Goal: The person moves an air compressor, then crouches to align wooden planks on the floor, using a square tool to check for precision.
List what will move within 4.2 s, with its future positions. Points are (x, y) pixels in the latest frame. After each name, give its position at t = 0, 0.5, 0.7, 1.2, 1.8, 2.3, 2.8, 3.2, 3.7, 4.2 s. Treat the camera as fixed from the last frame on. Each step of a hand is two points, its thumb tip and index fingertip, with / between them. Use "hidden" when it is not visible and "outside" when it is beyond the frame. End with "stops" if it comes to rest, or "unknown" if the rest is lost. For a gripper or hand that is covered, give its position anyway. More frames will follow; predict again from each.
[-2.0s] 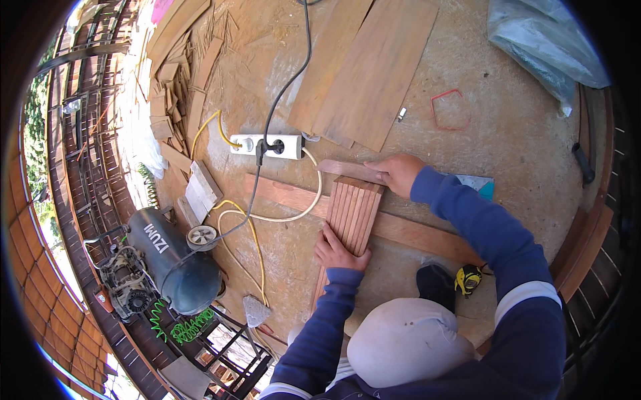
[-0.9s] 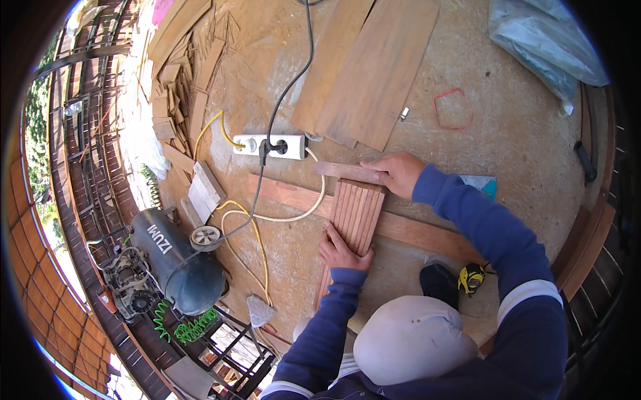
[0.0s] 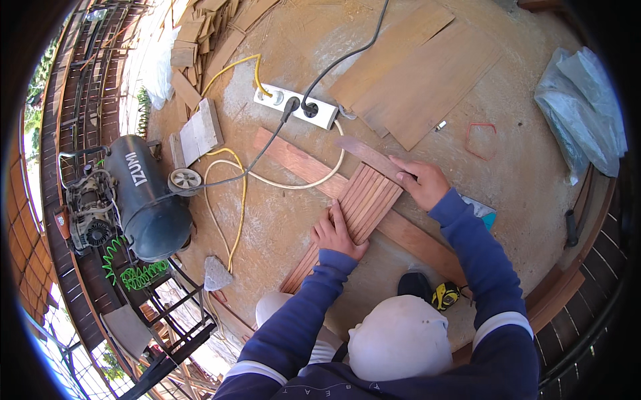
thin reddish wood strip: (376, 160) (481, 163) (486, 167) (494, 185) stops
steel try square with teal handle: (475, 207) (475, 207) (451, 196) (450, 205) (499, 190) (367, 151) (369, 159) stops
right hand: (405, 172)/(397, 155) (491, 208)/(509, 196) (482, 222)/(504, 210) (480, 235)/(485, 233) (523, 235)/(519, 236) (416, 196)/(415, 187) (406, 195)/(403, 187) stops

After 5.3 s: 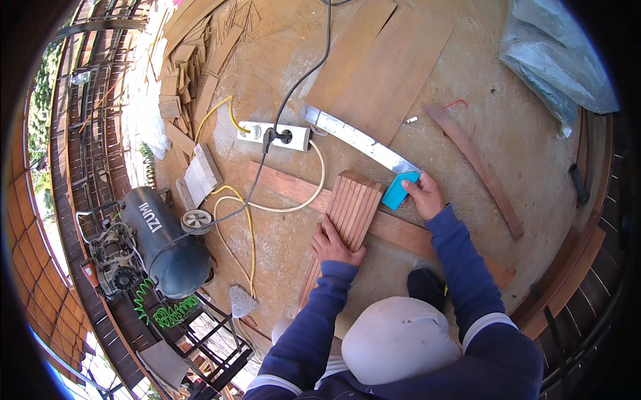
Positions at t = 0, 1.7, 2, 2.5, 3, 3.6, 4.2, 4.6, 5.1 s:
steel try square with teal handle: (371, 147) (360, 168) (359, 167) (360, 167) (358, 166) (358, 165) (380, 173) (351, 166) (353, 167)
right hand: (401, 183)/(400, 181) (393, 191)/(392, 184) (391, 192)/(392, 186) (392, 192)/(392, 186) (392, 192)/(391, 185) (392, 192)/(391, 186) (422, 203)/(421, 197) (392, 193)/(391, 188) (392, 195)/(392, 192)

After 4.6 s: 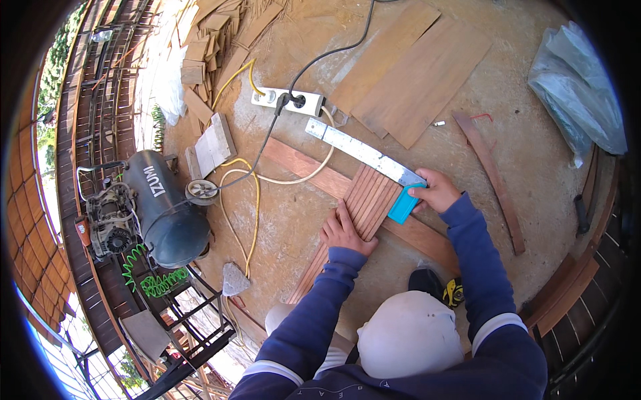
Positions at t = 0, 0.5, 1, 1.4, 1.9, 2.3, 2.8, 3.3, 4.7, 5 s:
steel try square with teal handle: (374, 158) (375, 160) (375, 160) (375, 160) (376, 160) (372, 158) (373, 158) (374, 159) (330, 190) (315, 213)
bundle of reddish wooden planks: (357, 214) (358, 216) (358, 215) (358, 215) (359, 214) (358, 213) (358, 212) (359, 213) (324, 274) (326, 276)
left hand: (369, 237)/(339, 201) (369, 237)/(338, 202) (371, 236)/(339, 201) (370, 236)/(338, 201) (371, 237)/(339, 201) (372, 236)/(340, 201) (372, 235)/(339, 200) (373, 236)/(340, 200) (370, 255)/(330, 224) (344, 287)/(310, 260)
right hand: (410, 190)/(408, 186) (409, 193)/(409, 189) (409, 194)/(410, 191) (409, 193)/(410, 190) (413, 184)/(409, 183) (416, 175)/(410, 177) (411, 176)/(409, 182) (410, 176)/(409, 184) (441, 150)/(441, 143) (441, 135)/(437, 132)

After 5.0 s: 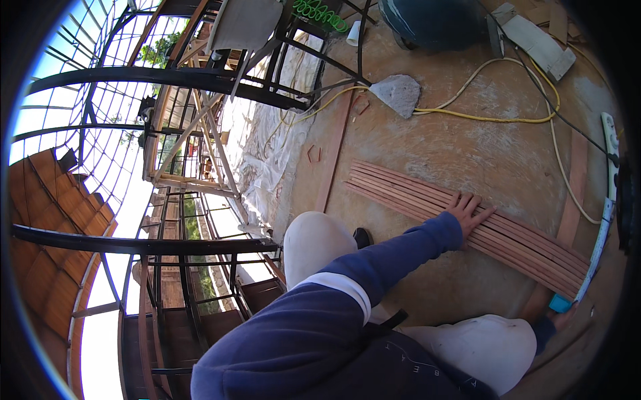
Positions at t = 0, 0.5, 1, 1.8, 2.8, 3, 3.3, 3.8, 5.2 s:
steel try square with teal handle: (593, 265) (550, 242) (550, 242) (550, 242) (550, 242) (550, 242) (550, 242) (550, 242) (578, 301)
bundle of reddish wooden planks: (478, 226) (474, 218) (451, 210) (442, 200) (436, 198) (435, 197) (433, 192) (434, 194) (546, 253)
flat reddish wooden plank: (335, 150) (335, 150) (335, 150) (346, 145) (368, 183) (369, 181) (366, 181) (376, 186) hidden
left hand: (466, 247)/(494, 206) (459, 241)/(487, 201) (428, 225)/(452, 186) (340, 199)/(328, 188) (346, 245)/(340, 235) (349, 243)/(342, 231) (347, 244)/(341, 232) (355, 249)/(350, 234) (529, 271)/(565, 242)
right hand: (578, 303)/(577, 295) (576, 327)/(582, 332) (456, 241)/(459, 183) (460, 235)/(453, 186) (449, 231)/(440, 184) (450, 229)/(440, 184) (451, 226)/(441, 181) (447, 222)/(438, 180) (553, 320)/(559, 338)

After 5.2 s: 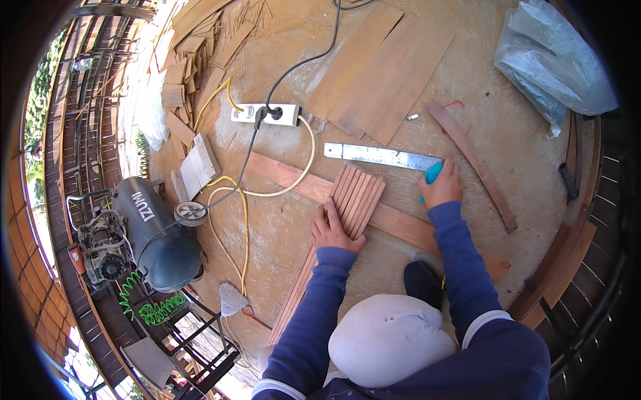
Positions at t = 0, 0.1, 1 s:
steel try square with teal handle: (393, 158) (392, 161) (359, 158)
right hand: (426, 177)/(448, 157) (426, 176)/(444, 160) (399, 176)/(397, 175)

